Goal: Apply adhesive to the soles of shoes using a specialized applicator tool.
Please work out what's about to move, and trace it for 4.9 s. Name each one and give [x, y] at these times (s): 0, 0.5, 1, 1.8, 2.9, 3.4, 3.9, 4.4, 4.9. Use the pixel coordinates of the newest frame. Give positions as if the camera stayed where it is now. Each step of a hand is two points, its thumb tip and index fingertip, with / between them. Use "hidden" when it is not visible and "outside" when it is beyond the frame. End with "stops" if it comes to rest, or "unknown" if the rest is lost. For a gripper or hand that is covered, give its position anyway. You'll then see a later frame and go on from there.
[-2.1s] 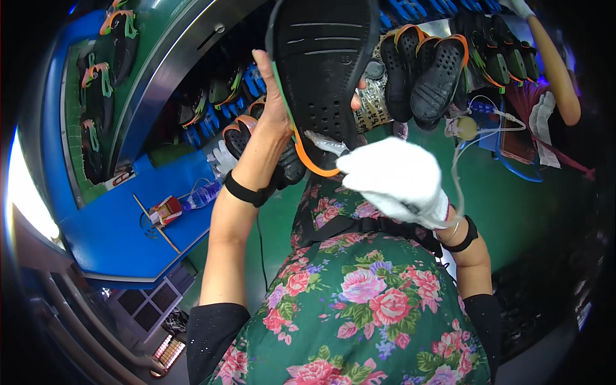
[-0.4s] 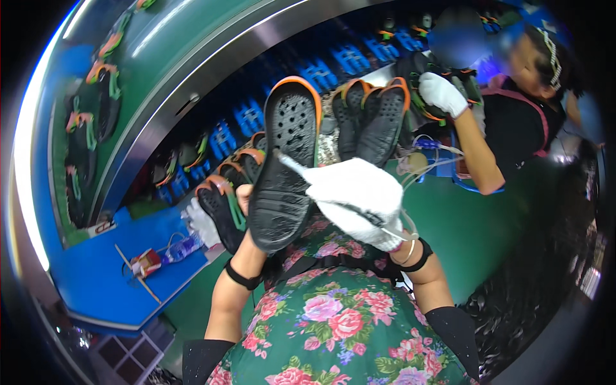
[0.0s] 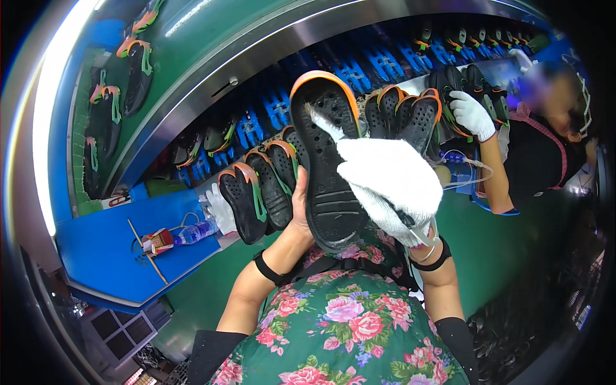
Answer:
black clog with orange and green trim: [329, 162] [325, 160] [308, 143] [292, 126] [310, 140] [340, 145] [322, 140] [321, 176] [263, 178]
glue applicator brush with tube: [339, 137] [336, 137] [308, 174] [317, 179] [307, 220] [308, 225] [325, 203] [325, 195] [329, 183]
left hand: [292, 165]/[342, 153] [297, 166]/[341, 158] [275, 155]/[338, 137] [255, 134]/[318, 104] [251, 128]/[330, 121] [287, 125]/[323, 128] [286, 133]/[331, 135] [300, 172]/[332, 169] [254, 183]/[279, 166]
right hand: [360, 181]/[347, 168] [351, 189]/[338, 174] [335, 203]/[326, 193] [332, 225]/[324, 214] [327, 244]/[315, 239] [333, 253]/[321, 245] [347, 211]/[341, 200] [344, 210]/[335, 203] [345, 189]/[339, 175]

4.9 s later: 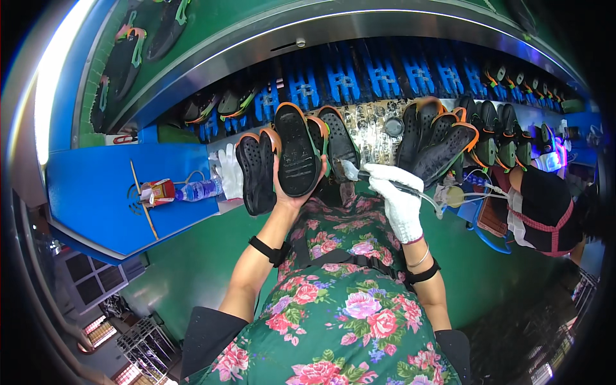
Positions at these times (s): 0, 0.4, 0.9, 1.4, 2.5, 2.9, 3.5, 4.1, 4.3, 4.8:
black clog with orange and green trim: hidden hidden outside outside [337, 213] [348, 200] [361, 179] [345, 163] [346, 154] [338, 153]
glue applicator brush with tube: [360, 173] [373, 170] [404, 173] [431, 183] [365, 170] [371, 169] [380, 129] [353, 142] [341, 158] [353, 149]
left hand: [276, 153]/[307, 143] [287, 191]/[317, 200] [344, 78]/[358, 89] outside [313, 135]/[337, 146] [297, 160]/[365, 177] [315, 155]/[371, 150] [297, 145]/[349, 133] [303, 152]/[352, 145] [285, 136]/[349, 132]
right hand: [374, 183]/[372, 168] [389, 177]/[387, 165] [419, 183]/[414, 169] [442, 192]/[440, 176] [386, 192]/[379, 187] [390, 184]/[388, 171] [375, 182]/[367, 166] [369, 187]/[366, 165] [353, 201]/[346, 182] [367, 194]/[361, 180]

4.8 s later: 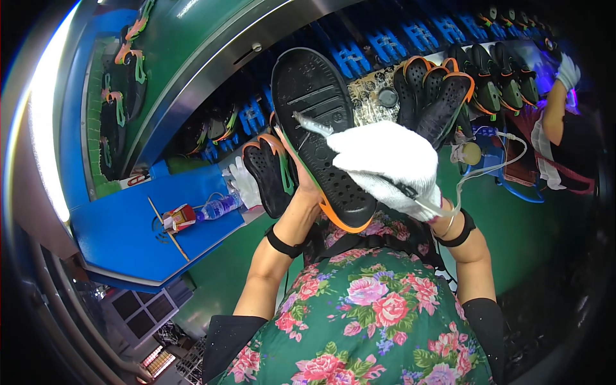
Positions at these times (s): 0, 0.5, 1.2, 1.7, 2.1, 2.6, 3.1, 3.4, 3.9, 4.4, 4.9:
black clog with orange and green trim: [322, 140] [317, 128] [297, 121] [288, 113] [286, 110] [274, 108] [280, 103] [287, 102] [295, 102] [312, 105] [322, 115]
glue applicator brush with tube: [325, 132] [323, 163] [326, 181] [334, 179] [335, 181] [332, 182] [332, 182] [331, 171] [346, 171] [353, 171] [347, 176]
left hand: [275, 137]/[335, 116] [266, 124]/[346, 125] [238, 133]/[326, 115] [230, 136]/[314, 105] [241, 121]/[313, 101] [231, 120]/[303, 97] [228, 121]/[309, 93] [227, 127]/[313, 93] [234, 117]/[322, 90] [247, 115]/[333, 94] [245, 105]/[336, 83]
right hand: [355, 173]/[341, 160] [346, 198]/[330, 187] [350, 214]/[334, 209] [354, 211]/[345, 208] [363, 204]/[356, 198] [364, 210]/[351, 199] [353, 214]/[339, 209] [357, 203]/[350, 195] [371, 199]/[364, 189] [374, 201]/[367, 190] [370, 206]/[359, 197]

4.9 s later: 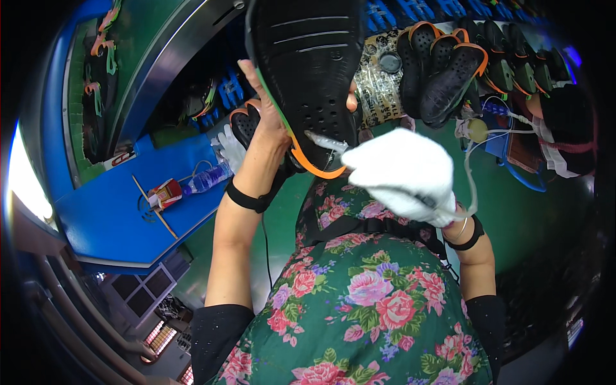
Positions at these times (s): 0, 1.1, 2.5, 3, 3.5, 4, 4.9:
black clog with orange and green trim: [308, 75] [339, 117] [340, 115] [325, 100] [298, 90] [279, 76] [302, 71]
glue applicator brush with tube: [340, 148] [355, 107] [318, 107] [327, 107] [321, 133] [314, 149] [344, 136]
left hand: [221, 69]/[329, 41] [319, 105]/[350, 105] [307, 123]/[354, 110] [290, 108]/[356, 96] [261, 102]/[330, 65] [250, 91]/[323, 56] [258, 82]/[323, 52]
right hand: [366, 184]/[354, 175] [381, 132]/[374, 118] [359, 157]/[337, 140] [348, 161]/[329, 149] [356, 177]/[339, 152] [341, 189]/[322, 184] [374, 147]/[372, 136]

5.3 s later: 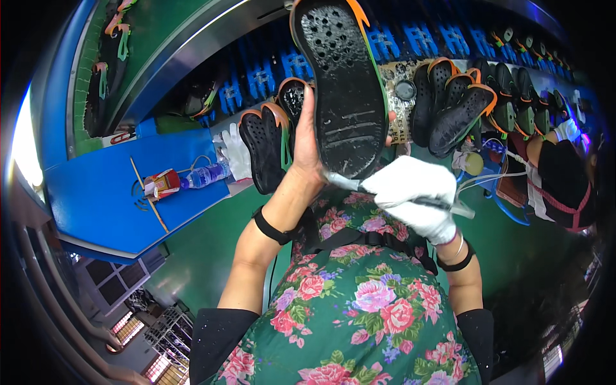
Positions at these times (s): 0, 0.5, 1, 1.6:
black clog with orange and green trim: [345, 89] [357, 92] [398, 102] [369, 119]
glue applicator brush with tube: [356, 186] [348, 192] [350, 175] [410, 89]
left hand: [300, 85]/[366, 76] [302, 86]/[367, 83] [328, 93]/[364, 97] [331, 103]/[382, 116]
right hand: [381, 198]/[384, 197] [374, 217]/[373, 213] [369, 212]/[352, 209] [427, 114]/[420, 102]

